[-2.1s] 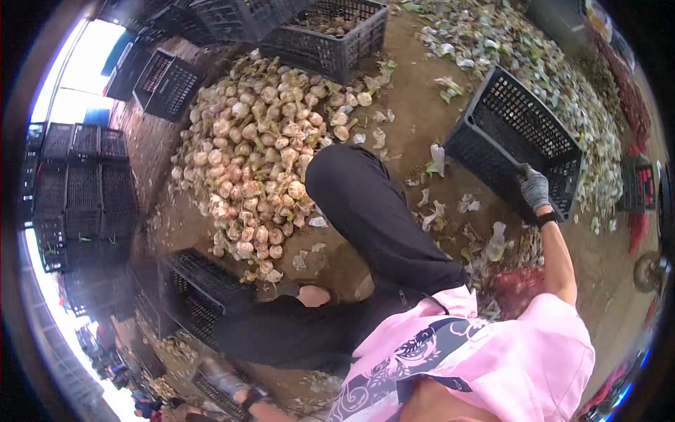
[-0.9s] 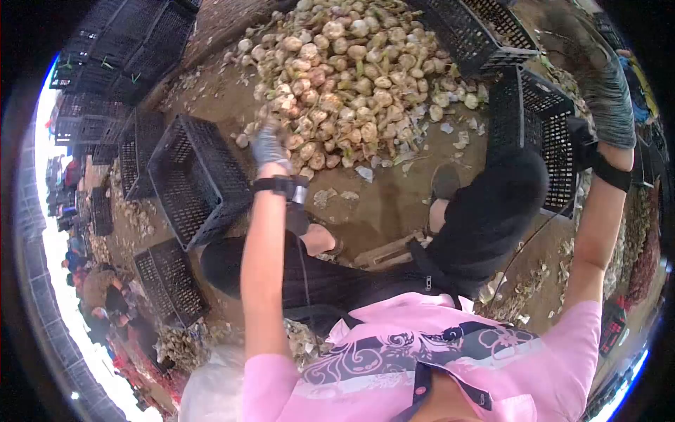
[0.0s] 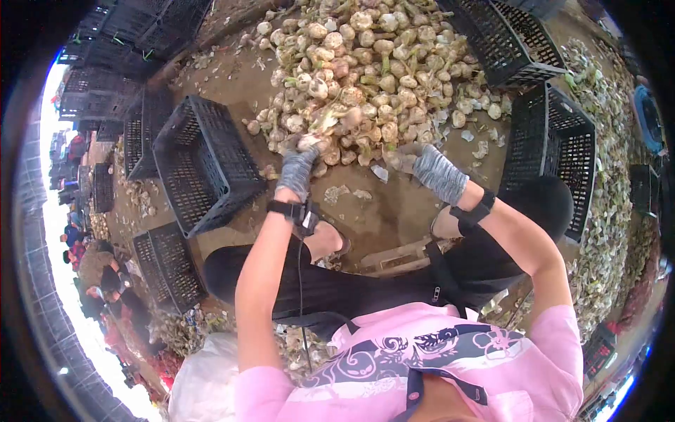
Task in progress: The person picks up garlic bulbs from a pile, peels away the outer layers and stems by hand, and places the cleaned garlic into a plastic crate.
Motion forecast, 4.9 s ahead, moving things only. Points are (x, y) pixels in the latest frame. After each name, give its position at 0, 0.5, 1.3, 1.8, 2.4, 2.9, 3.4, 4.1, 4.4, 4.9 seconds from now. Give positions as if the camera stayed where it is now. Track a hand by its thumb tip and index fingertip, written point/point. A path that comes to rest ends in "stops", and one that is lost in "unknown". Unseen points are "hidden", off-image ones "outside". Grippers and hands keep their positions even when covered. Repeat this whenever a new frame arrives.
garlic bulb with green stem: (311, 142) (398, 151) (383, 152) (390, 161) (395, 178) (367, 141) (370, 167) (371, 174) (352, 162) (287, 150)
left hand: (321, 145)/(308, 135) (425, 182)/(397, 133) (363, 129)/(398, 140) (373, 130)/(396, 139) (390, 168)/(388, 157) (338, 139)/(348, 117) (351, 162)/(351, 135) (353, 166)/(351, 145) (321, 149)/(316, 137) (257, 149)/(252, 141)
right hand: (391, 162)/(391, 159) (414, 152)/(413, 129) (422, 166)/(413, 151) (435, 149)/(420, 139) (436, 132)/(424, 139) (407, 222)/(396, 204) (403, 153)/(401, 145) (401, 162)/(403, 151) (393, 208)/(389, 184) (366, 191)/(367, 179)

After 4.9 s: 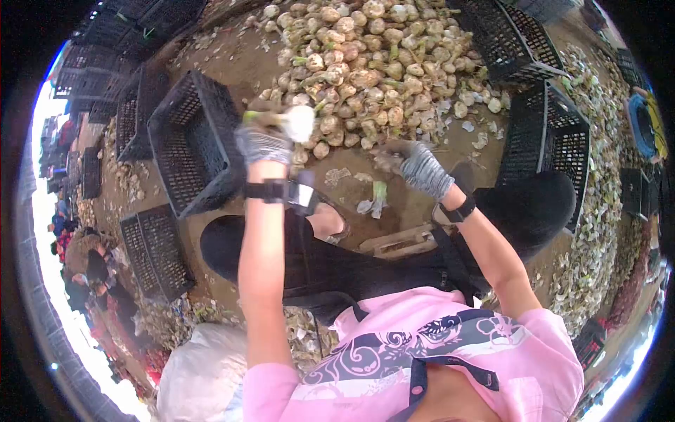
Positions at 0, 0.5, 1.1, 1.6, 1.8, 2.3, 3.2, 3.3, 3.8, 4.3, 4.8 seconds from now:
garlic bulb with green stem: (298, 122) (197, 178) hidden hidden hidden hidden hidden hidden hidden hidden hidden
garlic bulb with green stem: hidden hidden (361, 139) (390, 149) (391, 153) (394, 154) (379, 137) (374, 143) (385, 142) (385, 143) (411, 150)
left hand: (271, 116)/(266, 107) (288, 154)/(280, 158) (359, 135)/(363, 127) (413, 171)/(398, 126) (416, 174)/(397, 127) (416, 171)/(403, 129) (422, 165)/(384, 115) (405, 145)/(387, 123) (399, 136)/(400, 135) (407, 150)/(400, 132) (413, 149)/(413, 136)
right hand: (382, 164)/(382, 153) (392, 178)/(398, 166) (395, 159)/(391, 162) (420, 143)/(414, 135) (425, 143)/(417, 132) (423, 146)/(417, 137) (426, 144)/(420, 139) (428, 150)/(422, 141) (427, 154)/(424, 152) (428, 159)/(422, 145) (475, 131)/(466, 128)

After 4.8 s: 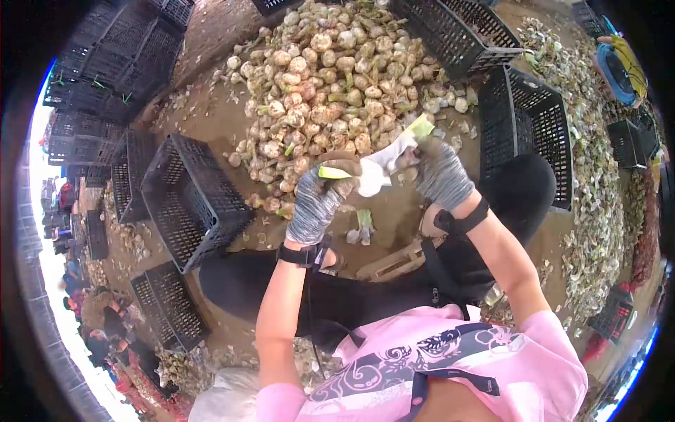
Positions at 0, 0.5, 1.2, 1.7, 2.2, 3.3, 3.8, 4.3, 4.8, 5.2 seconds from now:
garlic bulb with green stem: (367, 177) (343, 155) (349, 165) (189, 210) (207, 230) hidden hidden hidden hidden hidden
garlic bulb with green stem: (287, 210) (287, 210) (287, 210) (287, 210) (311, 202) (360, 191) (347, 193) (356, 198) (351, 184) (366, 205)
left hand: (356, 180)/(354, 167) (324, 164)/(334, 151) (322, 168)/(335, 164) (210, 198)/(214, 193) (306, 198)/(298, 195) (366, 202)/(358, 175) (326, 183)/(350, 181) (345, 182)/(360, 187) (358, 191)/(347, 179) (339, 201)/(352, 187)
right hand: (420, 143)/(410, 143) (432, 197)/(417, 188) (381, 163)/(382, 151) (364, 198)/(366, 193) (365, 205)/(369, 191) (380, 181)/(375, 174) (373, 198)/(368, 186) (382, 198)/(372, 189) (379, 189)/(373, 179) (392, 161)/(380, 167)

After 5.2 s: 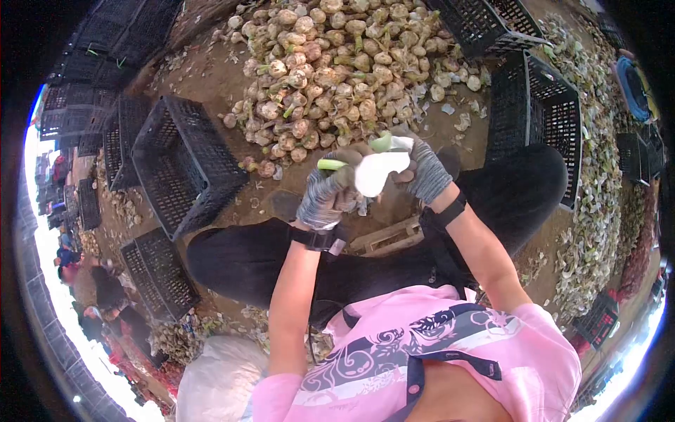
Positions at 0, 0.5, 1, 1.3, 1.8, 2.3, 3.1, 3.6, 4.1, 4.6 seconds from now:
garlic bulb with green stem: (369, 176) (341, 144) (341, 148) (339, 147) (215, 157) (190, 184) stops
garlic bulb with green stem: (266, 168) (266, 168) (266, 168) (266, 168) hidden hidden (345, 158) (365, 155) (364, 154) (349, 159)
left hand: (343, 171)/(357, 155) (326, 146)/(335, 142) (328, 153)/(331, 156) (329, 154)/(330, 155) (210, 170)/(225, 157) (267, 165)/(254, 164) (364, 172)/(363, 158) (381, 179)/(368, 137) (378, 172)/(365, 137) (329, 134)/(353, 150)
right hand: (402, 131)/(388, 136) (415, 144)/(397, 130) (389, 130)/(391, 122) (361, 166)/(360, 146) (373, 158)/(371, 151) (375, 174)/(377, 173) (357, 171)/(358, 156) (390, 150)/(384, 149) (397, 174)/(383, 141) (380, 169)/(374, 160)

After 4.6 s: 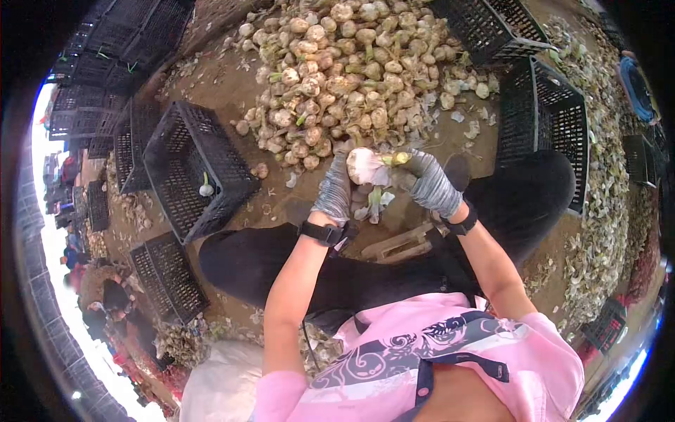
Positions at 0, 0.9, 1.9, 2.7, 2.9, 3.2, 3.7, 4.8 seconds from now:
garlic bulb with green stem: (363, 166) (369, 161) (378, 161) (380, 157) (365, 145) (361, 143) (177, 159) hidden
left hand: (344, 141)/(366, 157) (364, 149)/(362, 142) (365, 155)/(369, 142) (358, 153)/(358, 137) (344, 150)/(353, 140) (343, 147)/(355, 142) (178, 185)/(188, 177) (374, 158)/(372, 152)
right hand: (394, 176)/(388, 167) (398, 164)/(391, 156) (401, 145)/(394, 146) (409, 172)/(407, 160) (433, 177)/(416, 172) (393, 151)/(390, 148) (385, 159)/(384, 157) (371, 177)/(377, 156)

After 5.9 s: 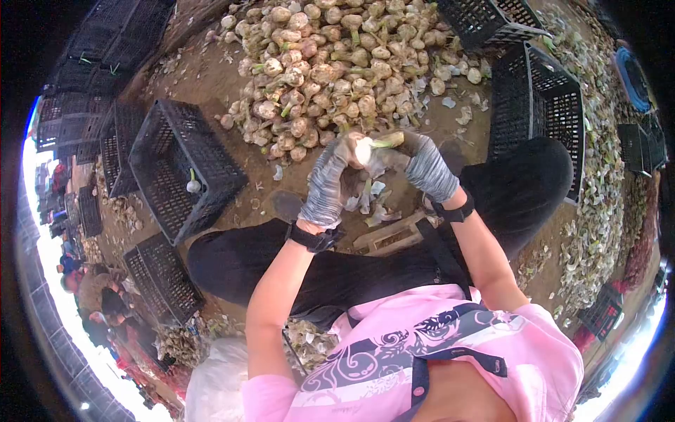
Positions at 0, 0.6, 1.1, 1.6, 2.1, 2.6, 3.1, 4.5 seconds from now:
garlic bulb with green stem: (361, 150) (357, 157) (361, 168) (312, 136) (158, 155) (169, 156) stops
garlic bulb with green stem: hidden hidden hidden hidden hidden (317, 128) (372, 149) (362, 149)
left hand: (348, 144)/(361, 140) (363, 154)/(354, 142) (344, 157)/(351, 144) (293, 137)/(303, 133) (226, 136)/(227, 136) (319, 134)/(307, 121) (362, 155)/(369, 140) (351, 154)/(361, 138)
right hand: (384, 157)/(379, 147) (382, 161)/(379, 137) (395, 148)/(385, 151) (383, 156)/(381, 146) (367, 181)/(371, 166) (370, 152)/(369, 143) (381, 139)/(380, 136) (382, 146)/(380, 138)

